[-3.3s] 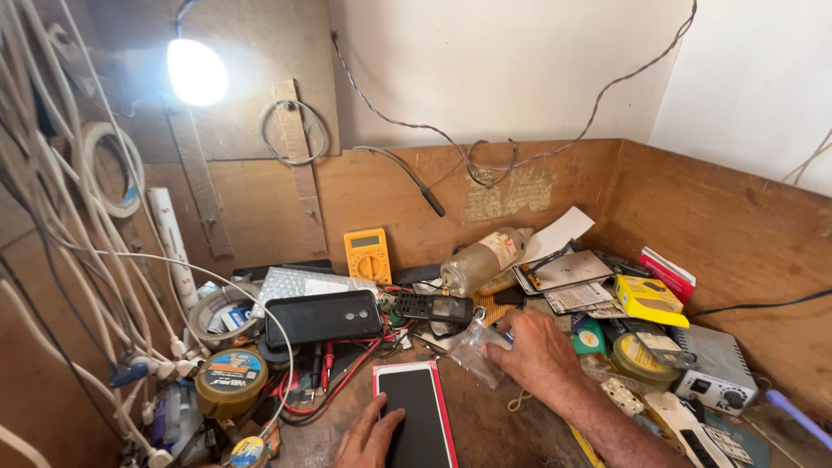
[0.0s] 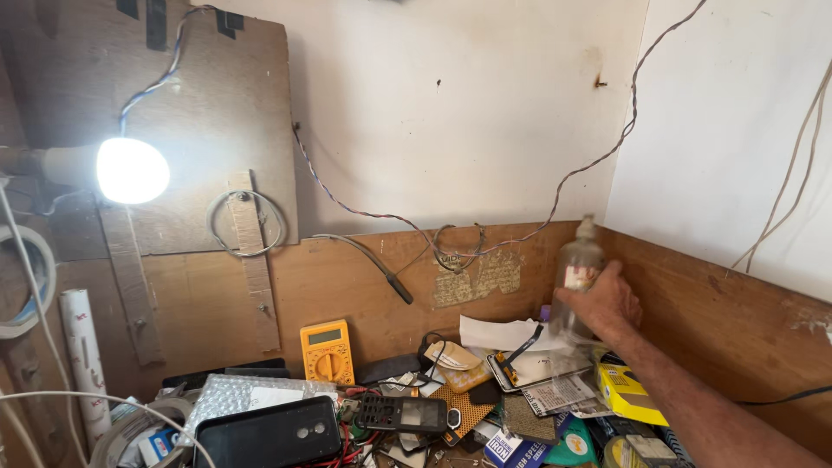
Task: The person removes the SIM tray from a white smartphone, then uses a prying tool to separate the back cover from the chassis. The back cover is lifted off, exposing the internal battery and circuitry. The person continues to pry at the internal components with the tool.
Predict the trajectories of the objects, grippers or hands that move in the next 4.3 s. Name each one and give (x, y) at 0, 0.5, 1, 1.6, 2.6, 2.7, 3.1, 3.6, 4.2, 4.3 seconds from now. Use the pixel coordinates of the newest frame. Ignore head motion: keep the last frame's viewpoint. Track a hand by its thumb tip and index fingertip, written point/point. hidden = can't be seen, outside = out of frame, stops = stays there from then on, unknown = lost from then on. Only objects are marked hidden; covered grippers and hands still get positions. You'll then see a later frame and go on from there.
clear plastic bag: (567, 348) (586, 350) stops
right hand: (558, 294)/(606, 272) (560, 300)/(599, 287) (575, 267)/(613, 247) (478, 456)/(482, 448) outside outside outside stops

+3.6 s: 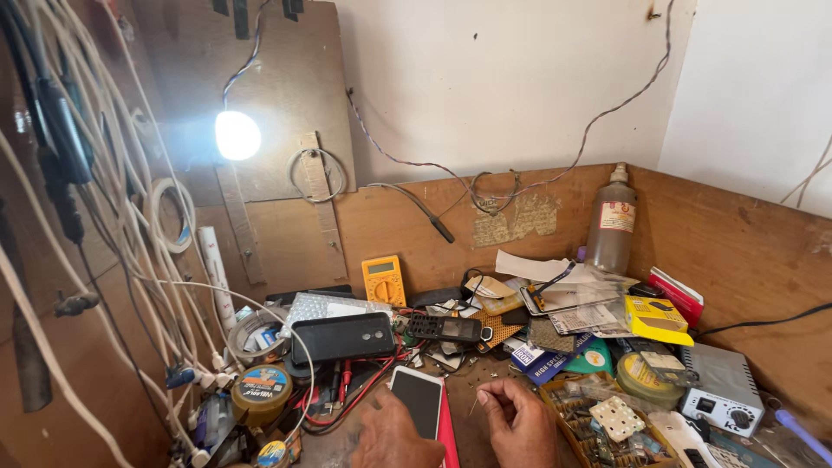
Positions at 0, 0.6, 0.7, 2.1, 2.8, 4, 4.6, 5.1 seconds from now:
white smartphone: (416, 406) (406, 379) (410, 376) (413, 375) (418, 370) (431, 372) (426, 370) (420, 371)
SIM ejector pin: (473, 406) (474, 401) (475, 401) (428, 404) (443, 404) (450, 400) (489, 388) (440, 398)
left hand: (431, 452)/(376, 399) (417, 363)/(403, 359) (418, 364)/(402, 357) (413, 375)/(403, 351) (427, 373)/(404, 349) (439, 377)/(416, 361) (433, 368)/(406, 359) (428, 373)/(411, 358)
right hand: (483, 394)/(483, 393) (477, 395)/(479, 391) (479, 394)/(482, 391) (449, 399)/(444, 392) (457, 396)/(454, 395) (460, 395)/(460, 396) (502, 370)/(503, 372) (460, 392)/(460, 387)

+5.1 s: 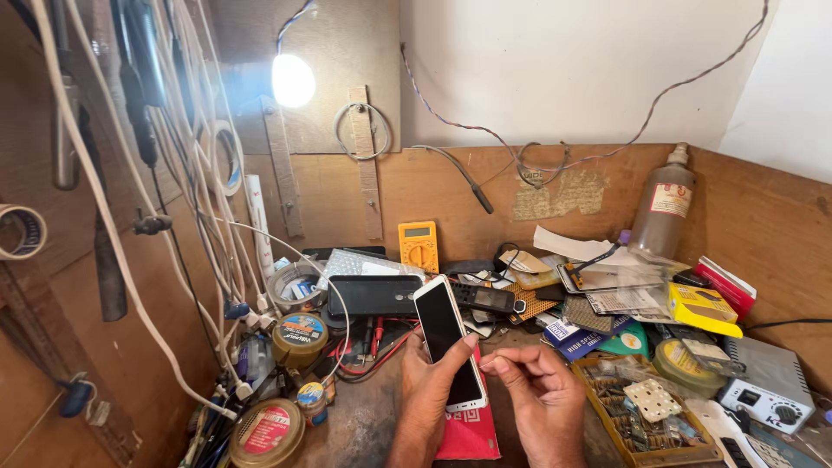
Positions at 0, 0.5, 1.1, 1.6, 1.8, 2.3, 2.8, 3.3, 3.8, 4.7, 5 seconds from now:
SIM ejector pin: (478, 364) (477, 361) (480, 359) (482, 361) (483, 360) (523, 367) hidden hidden hidden hidden hidden
SIM tray: hidden hidden hidden hidden hidden hidden hidden hidden (479, 386) (481, 380) (502, 371)
left hand: (471, 337)/(451, 323) (474, 338)/(451, 322) (477, 338)/(454, 324) (480, 339)/(453, 326) (480, 339)/(453, 327) (478, 337)/(426, 325) (478, 343)/(419, 328) (477, 350)/(415, 325) (473, 354)/(415, 328) (467, 351)/(408, 333) (466, 346)/(406, 331)
right hand: (499, 360)/(500, 356) (499, 359)/(497, 354) (495, 363)/(495, 357) (494, 364)/(495, 359) (496, 362)/(496, 359) (526, 363)/(532, 360) (501, 369)/(501, 366) (489, 386)/(490, 382) (486, 392)/(484, 387) (493, 378)/(500, 382) (514, 372)/(517, 377)

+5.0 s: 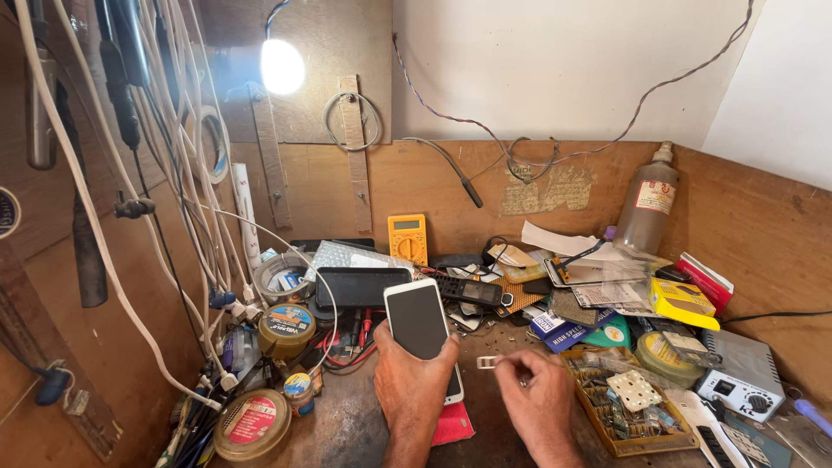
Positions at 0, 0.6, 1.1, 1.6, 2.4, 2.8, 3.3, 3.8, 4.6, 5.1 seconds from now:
white smartphone: (422, 338) (421, 332) (427, 334) (429, 334) (454, 296) (429, 318) (400, 322) stops
SIM tray: (489, 363) (512, 363) hidden hidden hidden hidden hidden hidden hidden hidden
left hand: (453, 338)/(394, 323) (442, 321)/(416, 316) (435, 314)/(418, 317) (394, 316)/(415, 321) (406, 290)/(394, 288) (408, 299)/(428, 305) (398, 295)/(388, 290) (401, 299)/(387, 289) stops
right hand: (500, 364)/(503, 369) (491, 357)/(495, 345) (468, 364)/(464, 358) (465, 357)/(462, 347) (483, 293)/(475, 302) (451, 337)/(461, 325) (453, 347)/(444, 336) (446, 358)/(439, 341) stops

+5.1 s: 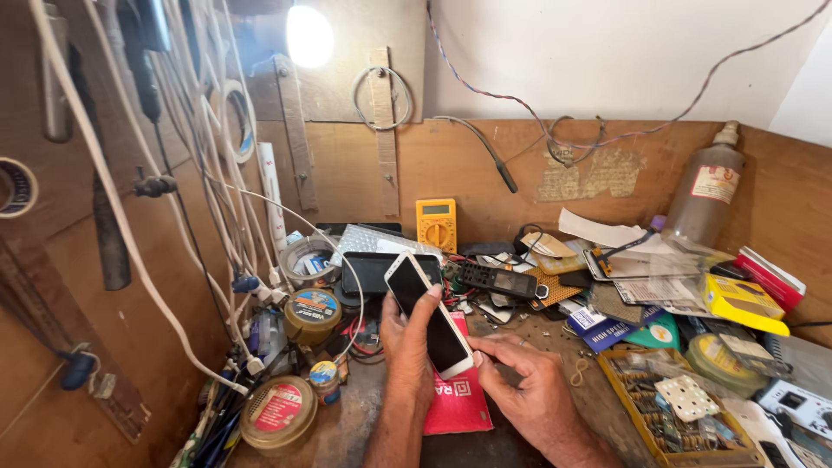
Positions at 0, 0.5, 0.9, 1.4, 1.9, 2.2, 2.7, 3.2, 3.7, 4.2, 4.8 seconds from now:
left hand: (433, 291)/(419, 276) (425, 287)/(419, 275) (407, 281)/(414, 276) (409, 283)/(412, 278) (423, 289)/(413, 278) (420, 290)/(414, 279) (422, 289)/(414, 278) (419, 291)/(412, 278) (427, 290)/(422, 279) (405, 285)/(422, 278) (419, 284)/(429, 272)
right hand: (479, 361)/(471, 339) (473, 359)/(466, 343) (467, 356)/(462, 338) (462, 348)/(459, 329) (466, 342)/(460, 326) (468, 338)/(456, 339) (470, 369)/(463, 350) (474, 370)/(465, 345) (470, 353)/(464, 337) (451, 325)/(451, 311) (444, 282)/(441, 271)

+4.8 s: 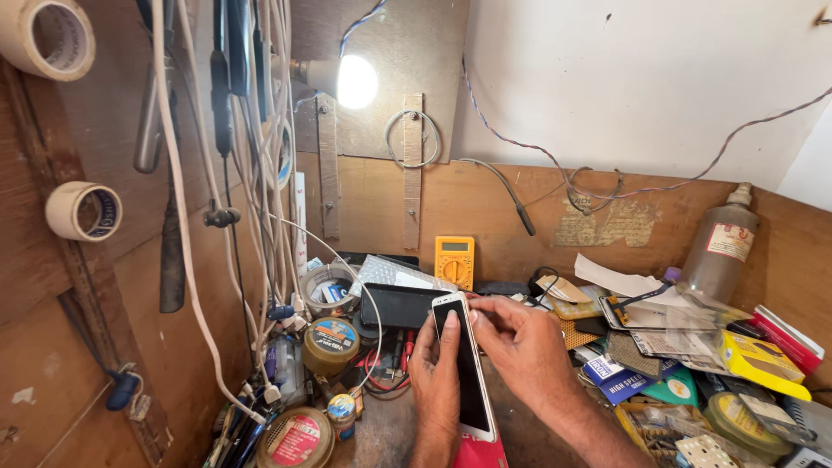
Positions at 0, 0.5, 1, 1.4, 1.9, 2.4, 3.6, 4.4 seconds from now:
white smartphone: (463, 365) (469, 368) (472, 365) (474, 365) (475, 365) (444, 350) (457, 357) (482, 353)
left hand: (449, 318)/(457, 307) (468, 319)/(461, 303) (497, 330)/(473, 306) (499, 331)/(469, 304) (501, 332)/(473, 305) (426, 313)/(438, 330) (454, 321)/(450, 325) (509, 354)/(482, 328)
right hand: (474, 319)/(470, 308) (492, 306)/(484, 295) (500, 304)/(494, 301) (503, 307)/(492, 301) (504, 303)/(492, 302) (512, 379)/(513, 361) (496, 397)/(505, 348) (522, 390)/(546, 336)

